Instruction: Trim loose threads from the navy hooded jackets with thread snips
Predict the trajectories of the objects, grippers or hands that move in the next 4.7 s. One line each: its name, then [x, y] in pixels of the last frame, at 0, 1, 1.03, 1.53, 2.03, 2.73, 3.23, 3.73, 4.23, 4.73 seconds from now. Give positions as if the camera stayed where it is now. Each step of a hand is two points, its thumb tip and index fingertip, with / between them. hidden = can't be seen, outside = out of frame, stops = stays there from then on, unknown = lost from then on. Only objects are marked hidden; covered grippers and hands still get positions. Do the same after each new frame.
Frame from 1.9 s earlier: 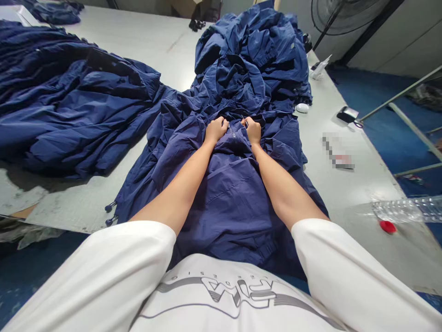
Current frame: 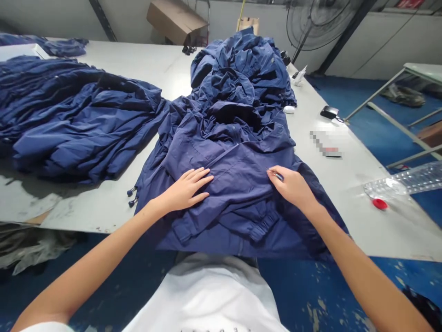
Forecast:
navy hooded jacket: [231, 171] [229, 179] [229, 179] [224, 181] [220, 182] [216, 184] [215, 186] stops
metal thread snips: [278, 175] [292, 261] [292, 260] [299, 254] [276, 259] [243, 266] stops
left hand: [208, 194]/[215, 178] [181, 265]/[191, 251] [187, 269]/[198, 256] [231, 247]/[231, 267] [236, 240]/[240, 259] [236, 243]/[234, 267] [235, 246]/[236, 270] stops
right hand: [268, 174]/[265, 176] [283, 255]/[272, 243] [284, 255]/[273, 242] [286, 246]/[277, 234] unknown

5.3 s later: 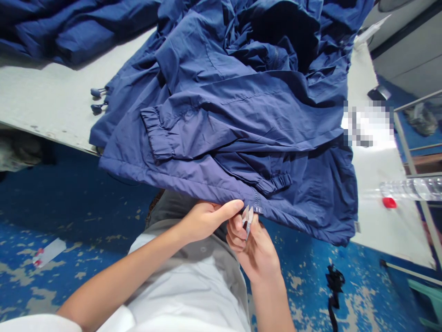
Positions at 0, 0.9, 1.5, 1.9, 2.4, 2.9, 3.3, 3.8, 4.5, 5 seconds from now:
metal thread snips: [248, 223] [282, 253] [269, 244] [256, 242] [282, 241] [267, 233] stops
left hand: [246, 201]/[237, 230] [241, 199]/[229, 219] [247, 211]/[234, 227] [247, 213]/[231, 228] [251, 215]/[245, 228] [249, 214]/[233, 232] [246, 213]/[240, 231] [247, 211]/[245, 226] [247, 210]/[243, 233] [247, 210]/[234, 231]
right hand: [251, 213]/[237, 229] [294, 251]/[258, 251] [278, 232]/[253, 246] [262, 225]/[245, 250] [273, 238]/[273, 224] [264, 235]/[261, 222] stops

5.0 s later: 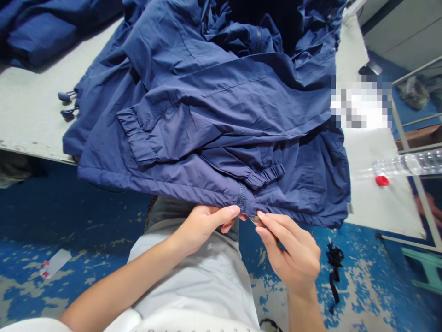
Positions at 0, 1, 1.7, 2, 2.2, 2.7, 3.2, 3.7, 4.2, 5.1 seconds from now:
navy hooded jacket: [229, 92] [229, 92] [230, 92] [229, 92] [230, 92] [231, 93] [273, 61] [271, 58] [258, 73] [255, 60]
metal thread snips: [258, 222] [256, 221] [255, 221] [253, 219] [254, 220] [303, 221] [403, 127] [328, 108] [323, 112] [289, 124]
left hand: [238, 205]/[227, 227] [237, 207]/[231, 230] [238, 207]/[226, 229] [237, 207]/[224, 229] [238, 207]/[226, 230] [182, 189]/[181, 194] [163, 67]/[168, 70] [198, 20]/[196, 6] [274, 77]/[253, 94] [270, 103]/[265, 109]
right hand: [259, 225]/[255, 216] [258, 224]/[256, 217] [257, 224]/[254, 216] [254, 222]/[252, 216] [256, 224]/[253, 217] [290, 212]/[295, 199] [370, 123]/[375, 122] [315, 106]/[314, 114] [310, 106]/[307, 116] [298, 119]/[291, 110]

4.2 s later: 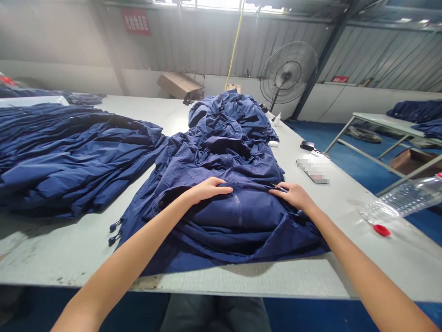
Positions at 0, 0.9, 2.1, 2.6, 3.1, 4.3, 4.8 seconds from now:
navy hooded jacket: [228, 180] [224, 187] stops
metal thread snips: [280, 189] [252, 216] [241, 216] [247, 219] stops
left hand: [234, 189]/[228, 195] [235, 208]/[235, 209] [236, 216]/[238, 216] [238, 215]/[238, 218] [238, 218]/[238, 221] stops
right hand: [268, 189]/[273, 192] [254, 214]/[250, 205] [238, 218]/[236, 210] [242, 220]/[241, 212] [240, 221]/[239, 214] [241, 223]/[239, 216] [242, 225]/[239, 218]

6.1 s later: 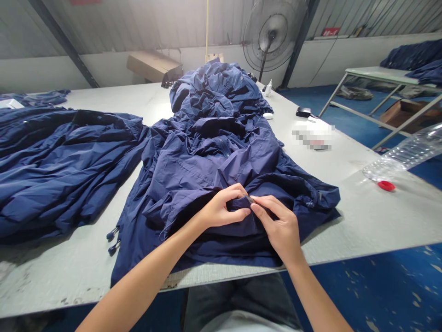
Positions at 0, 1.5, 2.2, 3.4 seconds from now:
navy hooded jacket: [222, 175] [230, 193] stops
metal thread snips: [254, 203] [378, 228] [288, 149] [333, 182]
left hand: [251, 211]/[244, 209] [168, 229]/[172, 202] [174, 161]/[177, 159] [153, 205]/[140, 189]
right hand: [254, 205]/[250, 201] [347, 216]/[338, 207] [274, 149]/[271, 143] [332, 182]/[323, 178]

